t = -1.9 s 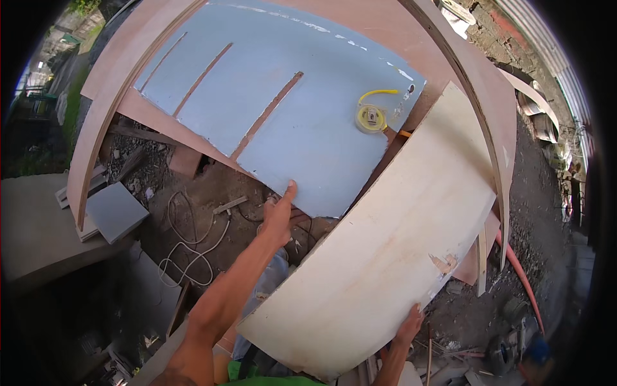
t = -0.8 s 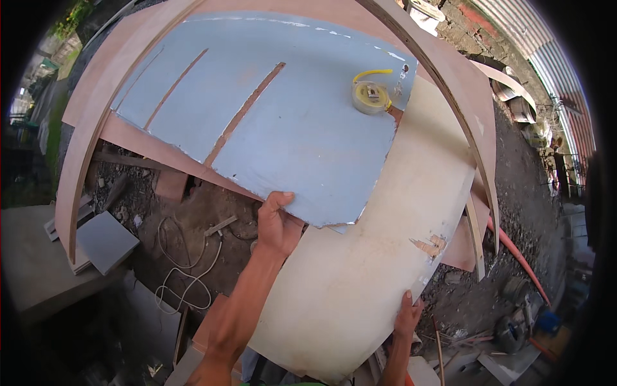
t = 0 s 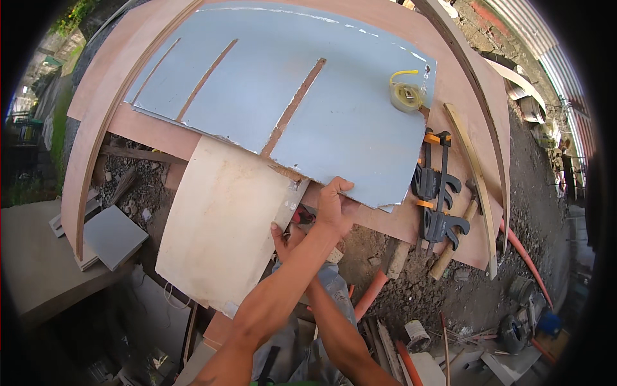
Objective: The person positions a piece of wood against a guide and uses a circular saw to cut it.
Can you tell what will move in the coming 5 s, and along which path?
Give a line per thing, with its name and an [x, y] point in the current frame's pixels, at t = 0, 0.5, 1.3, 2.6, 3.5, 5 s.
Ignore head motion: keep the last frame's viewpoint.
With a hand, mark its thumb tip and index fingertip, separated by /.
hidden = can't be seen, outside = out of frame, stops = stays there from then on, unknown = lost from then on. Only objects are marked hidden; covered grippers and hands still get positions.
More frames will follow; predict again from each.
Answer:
cream plywood board: [227, 220] [224, 225] [224, 225] [224, 225] [224, 225] [185, 211]
light blue panel with brown stripes: [301, 96] [301, 100] [295, 101] [273, 85] [242, 88] [248, 85]
left hand: [349, 184]/[353, 171] [346, 185]/[350, 170] [323, 168]/[322, 163] [180, 109]/[182, 126] [156, 118]/[160, 131] [166, 178]/[165, 188]
right hand: [273, 226]/[284, 234] [369, 253]/[367, 254] [415, 188]/[442, 153] [408, 164]/[427, 159] [384, 155]/[406, 160] [377, 157]/[399, 160]

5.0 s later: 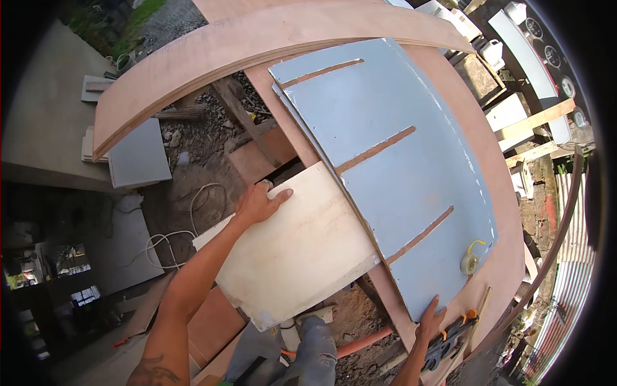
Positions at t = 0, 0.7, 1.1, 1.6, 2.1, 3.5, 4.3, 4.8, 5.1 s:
cream plywood board: [294, 246] [298, 244] [305, 250] [295, 255] [282, 244] [288, 250] [280, 257] [280, 257] [271, 259]
light blue panel with brown stripes: [400, 169] [399, 184] [398, 189] [406, 190] [403, 182] [416, 199] stops
narrow wooden guide strip: [474, 328] [474, 328] [474, 328] [474, 328] [474, 328] [474, 328] [463, 341] [344, 283] [331, 244]
left hand: [291, 194]/[269, 191] [289, 192]/[265, 189] [321, 172]/[298, 169] [291, 193]/[268, 191] [274, 182]/[253, 184] [284, 249]/[273, 235] [358, 338]/[356, 327] [352, 300]/[346, 287] [339, 268]/[312, 245]
right hand: [437, 298]/[441, 304] [438, 295]/[439, 297] [438, 295]/[440, 295] [448, 296]/[448, 300] [448, 292]/[446, 293] [450, 347]/[451, 350] [440, 358]/[448, 355] [369, 351]/[383, 326] [362, 313]/[373, 293]

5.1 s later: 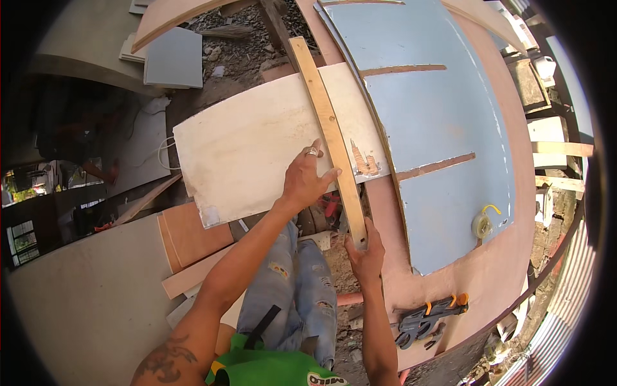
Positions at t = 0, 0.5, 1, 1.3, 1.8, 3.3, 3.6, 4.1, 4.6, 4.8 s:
narrow wooden guide strip: [335, 140] [327, 121] [327, 122] [329, 127] [332, 130] [328, 124] [328, 124] [327, 123] [333, 128] [325, 141]
left hand: [338, 173]/[316, 142] [328, 147]/[312, 107] [332, 150]/[314, 108] [335, 163]/[313, 107] [338, 162]/[314, 106] [336, 162]/[313, 107] [335, 163]/[313, 107] [336, 162]/[313, 107] [337, 165]/[316, 108] [325, 157]/[307, 105]
right hand: [349, 239]/[367, 220] [343, 212]/[359, 194] [341, 211]/[357, 192] [341, 221]/[358, 198] [347, 221]/[364, 197] [344, 221]/[357, 198] [344, 221]/[356, 200] [343, 220]/[357, 198] [344, 222]/[358, 200] [355, 232]/[377, 215]

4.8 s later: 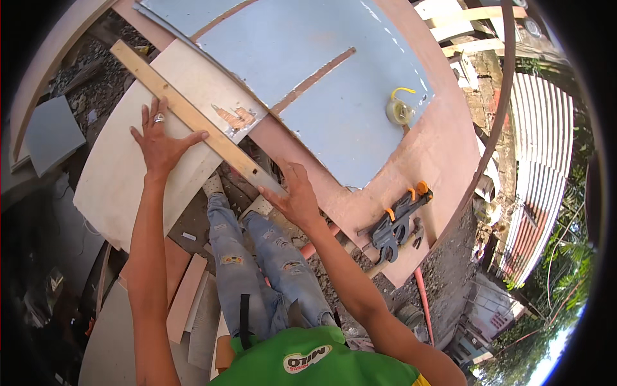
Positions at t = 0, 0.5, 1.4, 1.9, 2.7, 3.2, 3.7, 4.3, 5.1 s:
cream plywood board: [154, 145] hidden hidden hidden [162, 139] [157, 144] [157, 143] [152, 152] [149, 161]
narrow wooden guide strip: [196, 121] hidden hidden hidden [195, 121] [196, 117] [201, 113] [197, 107] [189, 107]
black and orange bar clamp: [396, 227] [396, 227] [427, 247] [412, 247] [402, 236] [382, 243] [320, 188] [265, 150] [267, 146]
right hand: [273, 187]/[285, 159] [378, 261]/[399, 241] [432, 263]/[415, 253] [396, 253]/[392, 250] [390, 241]/[386, 234] [371, 258]/[364, 245] [318, 208]/[326, 206] [273, 169]/[277, 158] [283, 168]/[286, 158]

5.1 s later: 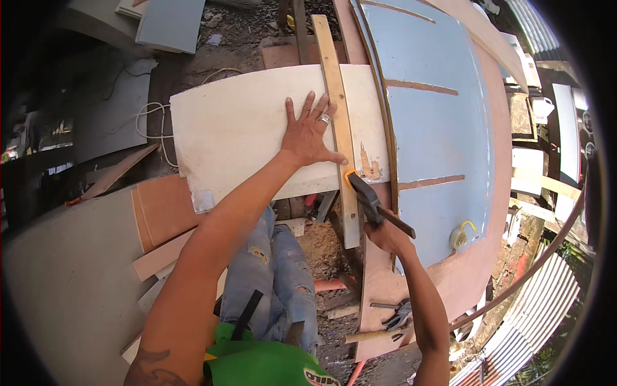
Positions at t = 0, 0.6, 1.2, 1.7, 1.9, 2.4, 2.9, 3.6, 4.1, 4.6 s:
cream plywood board: [275, 132] [273, 131] [275, 125] [275, 135] [277, 134] [276, 137] [276, 140] [281, 143] [276, 133] [279, 123]
narrow wooden guide strip: [341, 125] [352, 121] [356, 102] [351, 91] [353, 89] [349, 102] [346, 115] [352, 121] [355, 122] [353, 73]
black and orange bar clamp: [368, 201] [380, 196] [384, 186] hidden hidden hidden [374, 216] [380, 218] [388, 204] hidden
left hand: [347, 166]/[333, 104] [359, 169]/[348, 107] [362, 169]/[349, 117] [363, 172]/[352, 117] [364, 172]/[355, 117] unknown
right hand: [370, 226]/[374, 219] [374, 228]/[378, 217] [382, 227]/[385, 213] [371, 211]/[372, 198] [371, 207]/[372, 193] [371, 204]/[369, 190] [371, 237]/[378, 223] [371, 240]/[375, 225] [379, 233]/[380, 224] [372, 215]/[378, 190]

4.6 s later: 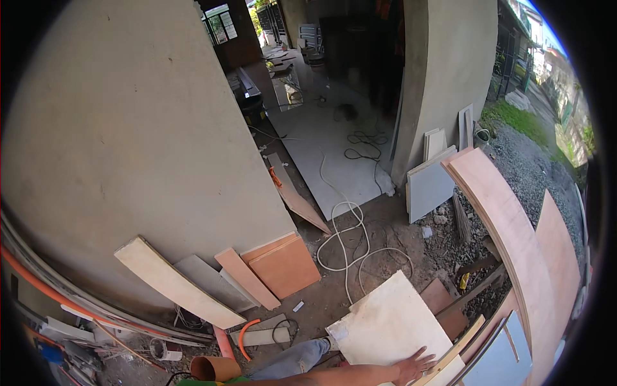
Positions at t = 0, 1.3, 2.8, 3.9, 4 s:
cream plywood board: [395, 333] [390, 332] [390, 342] stops
narrow wooden guide strip: [453, 352] [444, 356] [418, 375] stops

